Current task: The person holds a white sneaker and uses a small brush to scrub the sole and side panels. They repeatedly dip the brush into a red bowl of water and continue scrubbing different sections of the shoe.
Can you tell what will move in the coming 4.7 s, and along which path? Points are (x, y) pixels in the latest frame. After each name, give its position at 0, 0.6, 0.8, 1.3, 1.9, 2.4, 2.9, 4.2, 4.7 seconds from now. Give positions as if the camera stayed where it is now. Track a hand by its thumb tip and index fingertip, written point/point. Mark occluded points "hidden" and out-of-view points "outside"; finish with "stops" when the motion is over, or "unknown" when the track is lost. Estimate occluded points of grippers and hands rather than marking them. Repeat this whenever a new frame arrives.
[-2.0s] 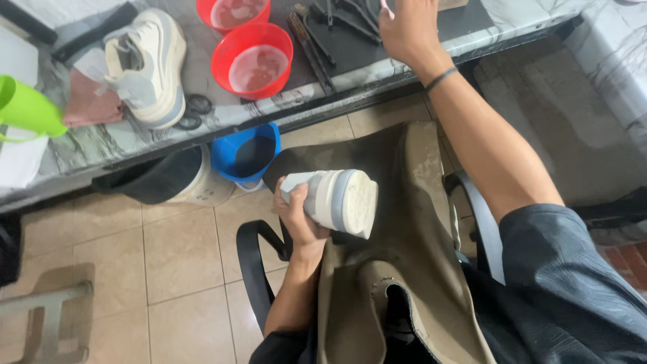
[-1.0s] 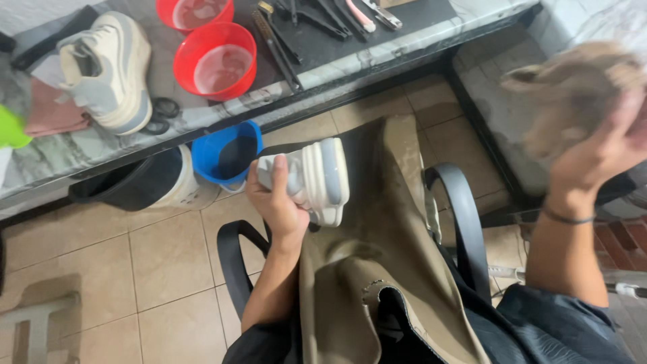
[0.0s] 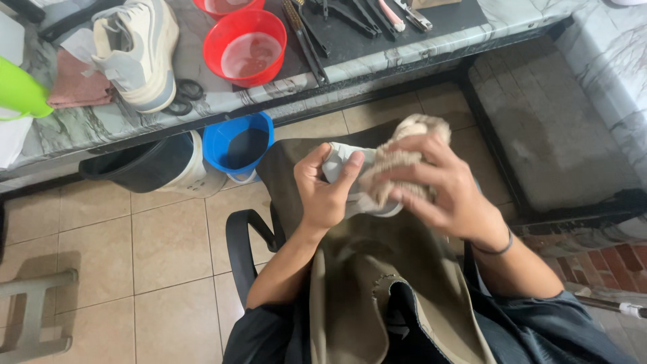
white and grey sneaker: (362, 180) (360, 187) (359, 185) (364, 187) (355, 187) (375, 182) (385, 149) (275, 145) (222, 142)
beige cloth: (406, 162) (411, 138) (398, 163) (400, 165) (535, 87) outside hidden hidden hidden
left hand: (366, 161)/(349, 182) (345, 162)/(332, 186) (351, 164)/(337, 187) (350, 165)/(342, 186) (330, 165)/(318, 191) (363, 161)/(336, 189) (395, 197)/(359, 208) (281, 203)/(287, 182) (238, 199)/(225, 170)
right hand: (388, 200)/(380, 186) (430, 136)/(414, 135) (410, 190)/(390, 171) (398, 160)/(378, 162) (598, 79)/(590, 52) (578, 95)/(550, 91) (443, 148)/(393, 154) outside outside/(338, 2)

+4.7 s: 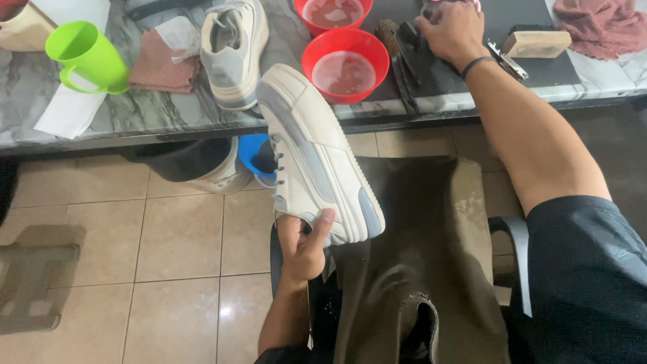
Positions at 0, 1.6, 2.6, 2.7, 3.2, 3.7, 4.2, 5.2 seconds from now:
white and grey sneaker: (321, 157) (309, 160) (383, 187) (398, 189) (424, 193) (420, 201) stops
small black brush with pale bristles: hidden hidden hidden (468, 88) (458, 195) (445, 219) (442, 225) (440, 231)
left hand: (329, 218)/(317, 185) (318, 208)/(319, 187) (386, 239)/(384, 215) (401, 235)/(400, 213) (429, 231)/(424, 212) (425, 232)/(421, 230) (426, 235)/(407, 247) (419, 234)/(400, 255)

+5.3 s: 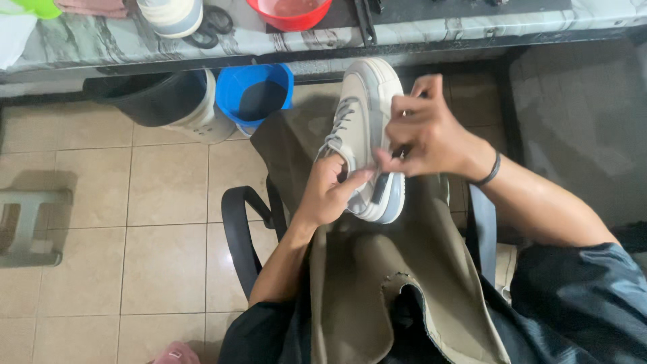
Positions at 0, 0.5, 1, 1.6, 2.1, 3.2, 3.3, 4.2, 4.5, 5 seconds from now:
white and grey sneaker: (367, 138) (365, 131) (360, 127) (358, 130) (362, 130) (359, 121) (354, 124) (343, 120) (330, 111) (302, 108)
small black brush with pale bristles: (387, 172) (393, 143) (388, 181) (381, 186) (396, 131) (406, 163) (418, 137) (450, 25) outside hidden
left hand: (368, 168)/(346, 192) (369, 156)/(342, 182) (366, 163)/(347, 173) (366, 162)/(361, 170) (372, 161)/(348, 185) (355, 159)/(358, 150) (351, 158)/(354, 142) (330, 169)/(334, 147) (318, 170)/(316, 145) (300, 166)/(285, 131)
right hand: (377, 147)/(404, 146) (388, 125)/(416, 127) (379, 156)/(408, 160) (371, 156)/(402, 161) (387, 118)/(413, 122) (415, 130)/(439, 143) (423, 110)/(446, 125) (451, 1)/(472, 29) outside unknown

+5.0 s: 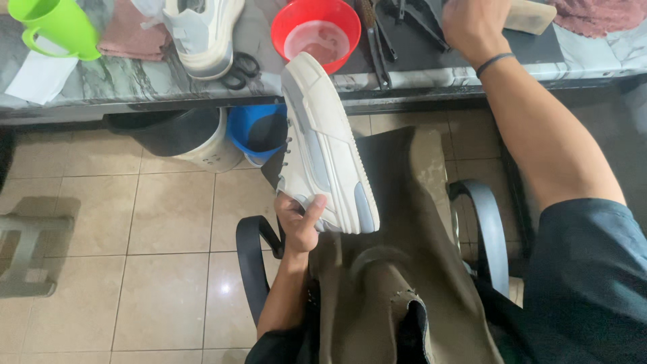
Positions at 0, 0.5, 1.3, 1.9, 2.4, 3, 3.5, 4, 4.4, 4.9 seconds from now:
white and grey sneaker: (326, 150) (315, 148) (316, 145) (314, 145) (310, 144) (306, 141) (320, 141) (326, 144) (325, 143) (321, 150)
small black brush with dark bristles: hidden hidden hidden hidden (338, 18) (345, 48) (417, 139) (433, 158) (414, 164) (393, 191)
left hand: (323, 202)/(309, 170) (314, 201)/(301, 170) (316, 195)/(304, 165) (313, 194)/(304, 167) (311, 190)/(301, 165) (308, 186)/(296, 160) (330, 191)/(314, 170) (341, 193)/(322, 175) (337, 197)/(317, 171) (335, 201)/(314, 172)

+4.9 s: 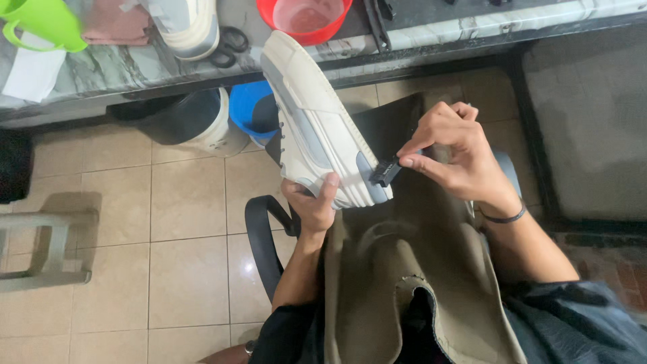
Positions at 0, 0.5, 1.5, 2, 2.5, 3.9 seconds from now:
white and grey sneaker: (318, 126) (312, 129) (327, 130) (327, 129) (323, 127) (334, 132)
small black brush with dark bristles: (396, 164) (405, 139) (415, 132) (397, 159) (399, 146) (412, 136)
left hand: (337, 178)/(314, 150) (330, 183)/(301, 151) (342, 186)/(320, 157) (343, 187)/(321, 158) (341, 186)/(320, 156) (347, 190)/(323, 157)
right hand: (400, 162)/(406, 158) (403, 146)/(410, 141) (411, 139)/(416, 136) (400, 156)/(404, 153) (400, 152)/(404, 148) (404, 142)/(407, 138)

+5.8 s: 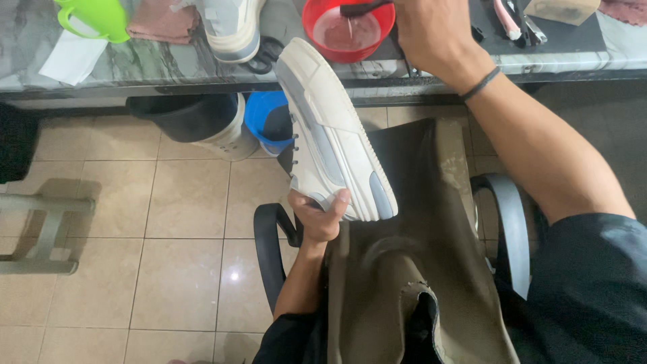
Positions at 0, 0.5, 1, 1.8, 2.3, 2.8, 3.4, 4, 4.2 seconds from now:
white and grey sneaker: (332, 136) (360, 140) (364, 141) (366, 141) (367, 142) (372, 144) stops
small black brush with dark bristles: (370, 7) (438, 137) (440, 149) (425, 169) (440, 146) (429, 163) (440, 153) (444, 138) (437, 145)
left hand: (345, 196)/(322, 166) (372, 204)/(348, 171) (372, 203)/(351, 172) (375, 204)/(355, 169) (373, 206)/(351, 168) (375, 209)/(360, 182) (373, 208)/(360, 184) (378, 206)/(363, 174) (381, 210)/(366, 179)
right hand: (417, 4)/(408, 16) (445, 142)/(447, 141) (438, 151)/(445, 150) (422, 168)/(431, 168) (439, 147)/(446, 146) (428, 161)/(432, 162) (439, 152)/(443, 155) (444, 139)/(448, 141) (434, 145)/(438, 147)

